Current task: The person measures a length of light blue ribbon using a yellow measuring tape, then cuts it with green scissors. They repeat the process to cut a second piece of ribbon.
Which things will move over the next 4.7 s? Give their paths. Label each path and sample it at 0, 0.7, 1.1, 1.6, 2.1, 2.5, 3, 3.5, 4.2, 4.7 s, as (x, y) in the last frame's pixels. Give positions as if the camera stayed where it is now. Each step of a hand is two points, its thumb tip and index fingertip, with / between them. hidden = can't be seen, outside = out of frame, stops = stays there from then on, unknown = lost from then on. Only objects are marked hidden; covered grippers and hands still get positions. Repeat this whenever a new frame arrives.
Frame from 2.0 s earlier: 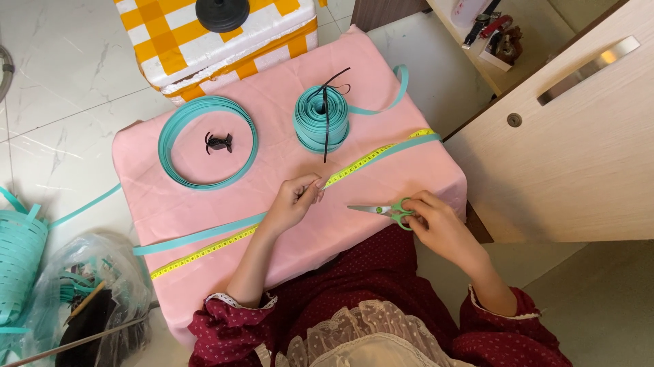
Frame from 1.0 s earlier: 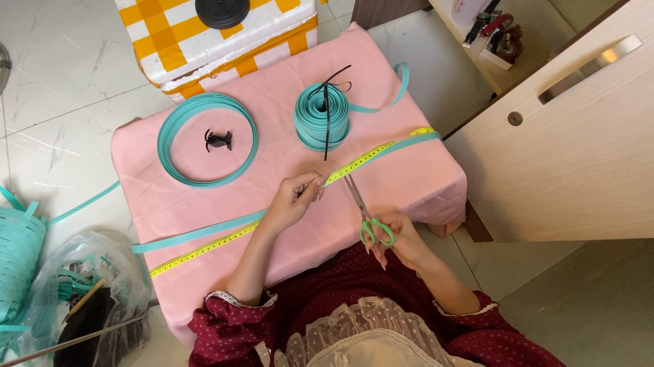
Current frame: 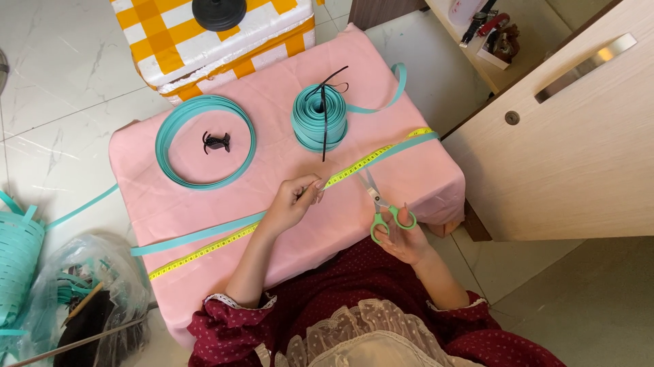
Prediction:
green-handled scissors: (382, 208) (381, 208) (362, 217) (351, 217) (354, 217) (362, 220) (354, 220) stops
right hand: (405, 204)/(384, 226) (411, 207)/(387, 233) (384, 215)/(360, 238) (350, 234)/(350, 234) (352, 234)/(354, 233) (362, 239)/(363, 239) (350, 237)/(356, 236) stops

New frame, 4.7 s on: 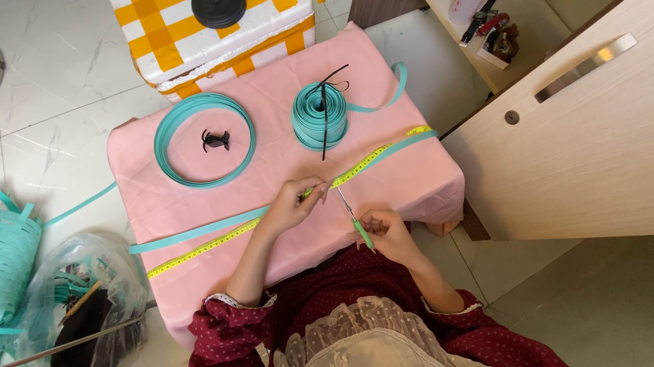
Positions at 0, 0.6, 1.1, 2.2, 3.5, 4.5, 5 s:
green-handled scissors: (355, 219) (357, 218) (356, 218) (419, 185) (351, 168) (356, 176) (359, 177)
yellow measuring tape: (332, 185) (333, 185) (343, 191) (332, 187) (332, 190) (335, 205) (335, 204)
left hand: (327, 185)/(330, 197) (328, 186)/(331, 197) (335, 191)/(336, 205) (327, 188)/(330, 200) (324, 191)/(327, 204) (328, 205)/(329, 218) (327, 202)/(328, 216)
right hand: (348, 234)/(355, 233) (349, 234)/(358, 235) (351, 235)/(359, 238) (383, 213)/(397, 175) (336, 185)/(345, 165) (336, 197)/(343, 172) (335, 199)/(346, 173)

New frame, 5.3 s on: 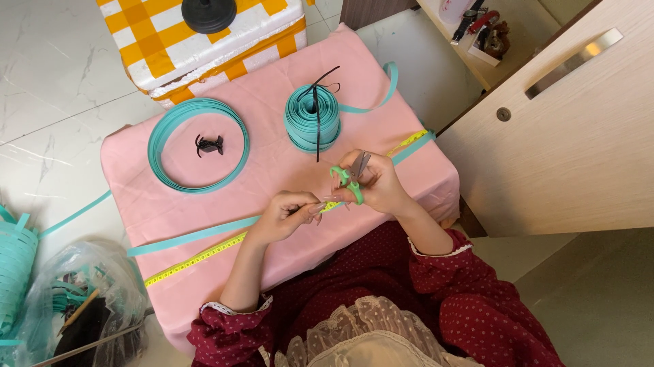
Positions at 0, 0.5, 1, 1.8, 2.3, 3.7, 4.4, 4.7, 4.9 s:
green-handled scissors: (350, 178) (357, 180) (356, 181) (370, 160) (380, 188) (345, 219) stops
yellow measuring tape: (328, 206) (326, 200) (327, 200) (322, 184) (330, 182) (310, 197) stops
light blue ribbon strip: (245, 222) (243, 221) (243, 221) (243, 221) (246, 225) (250, 210) stops
left hand: (322, 205)/(323, 217) (318, 200)/(319, 214) (318, 201)/(320, 214) (312, 185)/(319, 191) (322, 187)/(327, 198) (323, 196)/(327, 201) stops
right hand: (327, 199)/(338, 175) (332, 195)/(343, 175) (331, 196)/(343, 177) (348, 166)/(370, 148) (345, 186)/(369, 177) (333, 242)/(340, 228) stops

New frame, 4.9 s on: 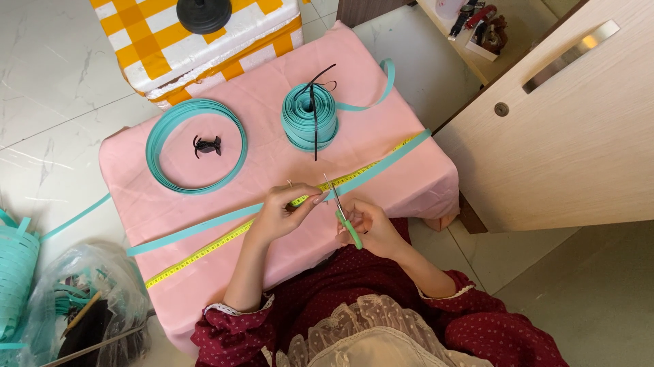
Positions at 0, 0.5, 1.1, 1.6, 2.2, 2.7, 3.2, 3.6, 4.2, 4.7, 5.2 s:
green-handled scissors: (342, 216) (342, 216) (341, 216) (342, 217) (342, 217) (355, 202) (370, 190) (374, 159) (345, 150) (336, 162) (312, 169)
yellow measuring tape: (302, 198) (302, 199) (301, 199) (301, 198) (302, 201) (298, 195) (304, 199) (312, 193) (319, 194) (320, 199) (336, 189)
light blue ribbon strip: (245, 211) (244, 211) (244, 213) (244, 213) (244, 216) (238, 214) (243, 217) (245, 217) (243, 220) stops
left hand: (321, 195)/(323, 200) (320, 196)/(324, 200) (320, 196)/(324, 200) (319, 196)/(325, 199) (322, 198)/(326, 204) (314, 193)/(320, 197) (324, 195)/(328, 201) (327, 201)/(334, 180) (325, 203)/(336, 179) (328, 202)/(341, 185) (323, 197)/(339, 185)
right hand: (334, 238)/(342, 224) (333, 239)/(341, 225) (332, 237)/(344, 228) (331, 234)/(343, 230) (330, 236)/(342, 230) (339, 218)/(350, 206) (341, 194)/(358, 175) (354, 173)/(377, 149) (358, 160)/(354, 138) (354, 167)/(339, 148) (335, 170)/(322, 155)

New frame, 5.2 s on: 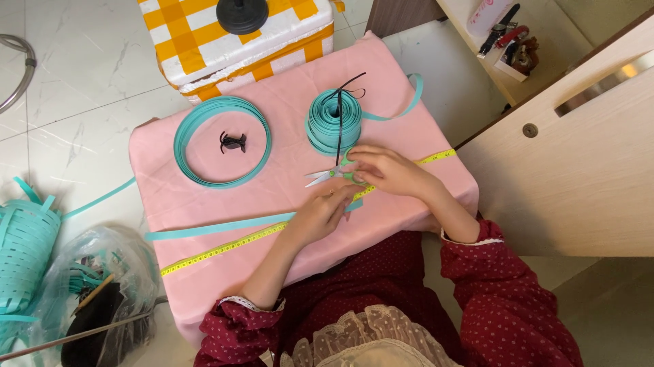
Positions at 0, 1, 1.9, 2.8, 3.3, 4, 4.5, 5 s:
yellow measuring tape: (360, 194) (345, 225) (329, 229) stops
light blue ribbon strip: (266, 220) (266, 220) (303, 212) (318, 192) (316, 189) (309, 177) (289, 146) (282, 150)
light blue ribbon roll's loose length: (416, 98) (416, 98) (416, 98) (411, 92) (500, 52) (464, 64) (422, 91) (420, 89)
left hand: (346, 201)/(363, 190) (346, 199)/(362, 177) (307, 217)/(304, 218) (277, 208)/(273, 216) (265, 209)/(258, 225) (217, 197)/(222, 205) (101, 222)/(116, 216) (104, 219)/(104, 209)
right hand: (360, 175)/(348, 159) (367, 208)/(364, 190) (420, 158)/(419, 133) (416, 82)/(413, 89) (557, 11)/outside (474, 79)/(482, 57) (434, 149)/(431, 147) (439, 142)/(435, 142)

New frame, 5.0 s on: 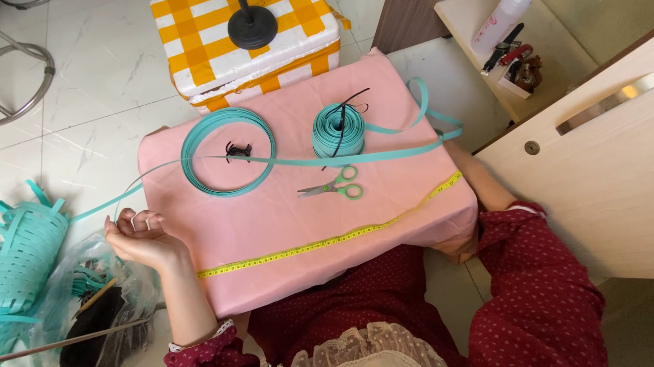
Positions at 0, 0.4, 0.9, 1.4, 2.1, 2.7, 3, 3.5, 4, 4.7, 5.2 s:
light blue ribbon strip: (286, 162) (286, 166) (292, 162) (282, 239) (281, 233) (281, 232) (285, 225) (251, 219) (262, 201) (263, 208) (272, 193)
light blue ribbon roll's loose length: (424, 105) (468, 88) (447, 81) (429, 105) (409, 120) (414, 114) (431, 107) (390, 147) (397, 146) (398, 139) (395, 138)
left hand: (112, 225)/(112, 215) (121, 221)/(124, 210) (128, 210)/(139, 202) (139, 199)/(152, 214) (138, 201)/(151, 216) (138, 200)/(151, 208) (161, 191)/(174, 200) (199, 184)/(210, 188) (187, 188)/(199, 194) (209, 187)/(219, 196) (207, 188)/(210, 193)
right hand: (443, 157)/(439, 157) (504, 67)/(505, 74) (533, 22)/(524, 25) (630, 15)/(589, 47) (397, 132)/(394, 127) (423, 128)/(420, 123) (512, 99)/(501, 93) (274, 229)/(269, 228) (290, 201)/(282, 195) (306, 191)/(301, 193) (309, 173)/(305, 177)

